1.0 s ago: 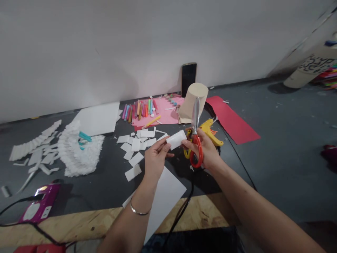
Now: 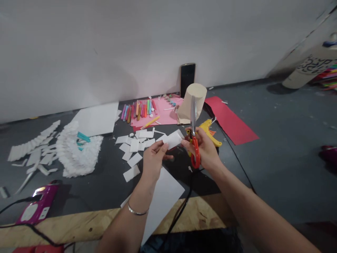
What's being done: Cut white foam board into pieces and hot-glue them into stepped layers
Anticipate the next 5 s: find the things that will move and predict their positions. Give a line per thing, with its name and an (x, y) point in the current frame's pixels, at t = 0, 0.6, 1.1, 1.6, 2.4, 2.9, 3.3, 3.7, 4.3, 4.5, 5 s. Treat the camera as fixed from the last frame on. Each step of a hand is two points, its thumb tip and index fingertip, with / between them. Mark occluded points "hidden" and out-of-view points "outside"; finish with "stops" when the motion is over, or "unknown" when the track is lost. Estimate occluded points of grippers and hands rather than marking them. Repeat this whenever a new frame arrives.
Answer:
red and yellow scissors: (193, 137) (185, 148) (185, 147) (184, 149) (198, 137) (195, 137) (199, 137) (196, 140) (192, 145) (190, 148) (190, 149)
small white foam board piece: (173, 139) (159, 134) (160, 133) (159, 134) (176, 144) (177, 148) (176, 143) (173, 143) (164, 139) (162, 138) (162, 138)
left hand: (168, 143)/(165, 141) (155, 137)/(154, 141) (157, 138)/(155, 140) (157, 138)/(155, 140) (172, 147)/(170, 137) (179, 156)/(176, 139) (176, 150)/(175, 142) (175, 145)/(175, 150) (165, 141)/(166, 147) (163, 140)/(164, 145) (163, 140)/(163, 146)
right hand: (182, 142)/(188, 132) (177, 157)/(181, 144) (175, 155)/(180, 146) (175, 152)/(180, 150) (184, 142)/(186, 134) (183, 145)/(182, 139) (185, 142)/(187, 133) (180, 145)/(186, 135) (185, 157)/(186, 142) (184, 160)/(185, 147) (185, 161)/(187, 152)

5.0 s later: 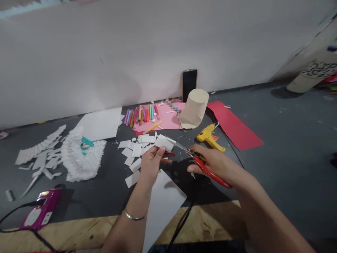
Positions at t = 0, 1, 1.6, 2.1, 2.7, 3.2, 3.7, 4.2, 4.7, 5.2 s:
red and yellow scissors: (193, 154) (193, 156) (199, 144) (197, 141) (195, 143) (190, 144) (194, 150) stops
small white foam board piece: (164, 143) (167, 145) (169, 145) (185, 160) (139, 143) (118, 145) (119, 171) (125, 184) (130, 183) (138, 164)
left hand: (166, 146)/(166, 151) (168, 147)/(168, 151) (170, 148)/(171, 151) (185, 165)/(183, 159) (143, 148)/(147, 139) (123, 145)/(120, 141) (125, 173)/(124, 169) (130, 186)/(130, 180) (131, 186)/(129, 181) (139, 168)/(138, 162)
right hand: (188, 167)/(190, 157) (185, 165)/(193, 162) (189, 148)/(193, 141) (195, 149)/(195, 137) (192, 151)/(191, 140) (183, 157)/(184, 150) (168, 181)/(161, 183) (171, 178)/(165, 178) (161, 189)/(153, 185) (174, 177)/(168, 173)

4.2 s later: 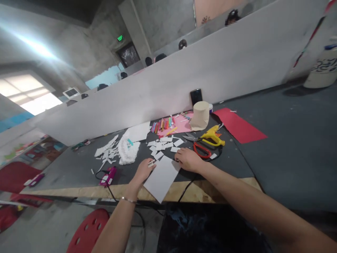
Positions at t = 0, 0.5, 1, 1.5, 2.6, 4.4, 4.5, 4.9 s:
small white foam board piece: (152, 163) (155, 163) (161, 153) hidden hidden hidden hidden hidden
pile of white foam board pieces: (162, 145) (162, 145) (162, 145) (161, 145) (169, 143) (167, 145) (161, 144) (161, 144)
bunch of thin white foam scraps: hidden hidden hidden hidden hidden hidden (167, 131) (154, 144)
left hand: (155, 165)/(155, 162) (155, 165)/(154, 162) (161, 156)/(161, 152) (163, 151)/(161, 145) (162, 142)/(165, 138) (155, 138)/(157, 137) (152, 136)/(155, 135) (159, 139)/(160, 138)
right hand: (181, 159)/(177, 160) (173, 164)/(168, 162) (183, 158)/(180, 158) (177, 137)/(180, 137) (170, 140)/(173, 139) unknown

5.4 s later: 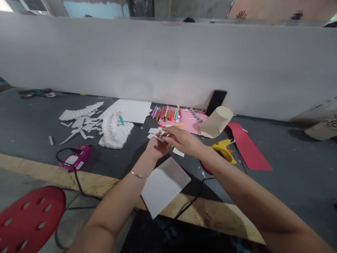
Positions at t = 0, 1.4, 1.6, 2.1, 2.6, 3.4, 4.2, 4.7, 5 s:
red and yellow scissors: hidden (214, 149) (248, 138) (266, 139) (247, 142) (245, 149) (242, 146) (250, 150) (249, 150)
pile of white foam board pieces: (154, 134) (154, 134) (154, 134) (154, 134) (154, 134) (154, 134) (154, 134) (159, 137) (162, 140)
tiny white foam offcut: hidden hidden (222, 169) (222, 169) (225, 170) (79, 103) hidden hidden hidden
right hand: (166, 139)/(162, 133) (213, 156)/(214, 152) (237, 147)/(246, 140) (251, 142)/(264, 136) (234, 148)/(241, 138) (237, 154)/(245, 147) (236, 152)/(246, 145) (243, 153)/(251, 151) (242, 153)/(251, 151)

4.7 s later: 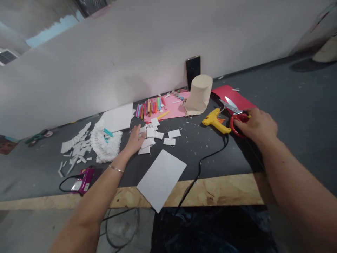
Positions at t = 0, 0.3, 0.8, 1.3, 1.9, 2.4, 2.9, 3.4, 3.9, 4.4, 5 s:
red and yellow scissors: (239, 115) (238, 114) (238, 113) (239, 113) (237, 114) (237, 113) (236, 114) (239, 116) (233, 120) stops
white foam board base sheet: (162, 179) (162, 179) (162, 179) (162, 179) (162, 179) (162, 179) (162, 179) (162, 179) (186, 169) (178, 167) (178, 167)
pile of white foam board pieces: (150, 136) (152, 138) (152, 139) (151, 143) (162, 132) (160, 131) stops
left hand: (146, 133)/(141, 126) (148, 128)/(149, 123) (149, 127)/(154, 128) (149, 122)/(151, 123) (161, 141)/(158, 126) (148, 128)/(148, 128) (177, 141)/(180, 142) (149, 158)/(151, 158) (172, 166)/(175, 165) (147, 149)/(147, 148) (157, 148)/(158, 143)
right hand: (234, 119)/(244, 113) (233, 119)/(244, 113) (233, 118)/(242, 111) (234, 119)/(242, 111) (232, 120)/(241, 111) (233, 119)/(241, 111) (232, 120)/(240, 111) (238, 118)/(245, 110) (190, 135)/(187, 132) (181, 131)/(181, 125) (171, 140)/(170, 134)

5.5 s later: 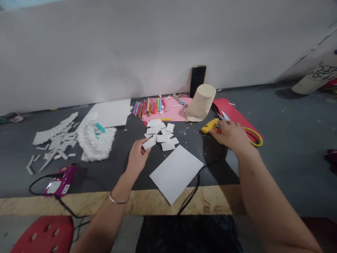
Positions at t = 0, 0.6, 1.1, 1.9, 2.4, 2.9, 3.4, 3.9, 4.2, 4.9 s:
yellow hot glue gun: (212, 127) (218, 119) (239, 124) (212, 140) (216, 145) (207, 147) (209, 150) (209, 149) (212, 146) (195, 160)
white foam board base sheet: (176, 173) (176, 173) (176, 173) (185, 160) stops
small white foam board rectangle: (149, 143) (151, 144) (161, 160) (185, 177) (184, 176) (177, 154) (177, 152) (192, 165) (173, 159) (173, 148)
left hand: (148, 148)/(148, 141) (149, 145)/(148, 145) (161, 158)/(156, 161) (182, 175)/(179, 177) (181, 174)/(179, 177) (175, 153)/(175, 155) (173, 151)/(169, 155) (185, 161)/(185, 163) (165, 155)/(165, 157) (173, 150)/(171, 153)
right hand: (211, 130)/(217, 125) (216, 127)/(218, 124) (228, 130)/(225, 131) (205, 144)/(202, 142) (209, 146)/(204, 147) (203, 148)/(197, 152) (204, 150)/(199, 159) (210, 148)/(202, 160) (211, 145)/(203, 156) (190, 166)/(194, 171)

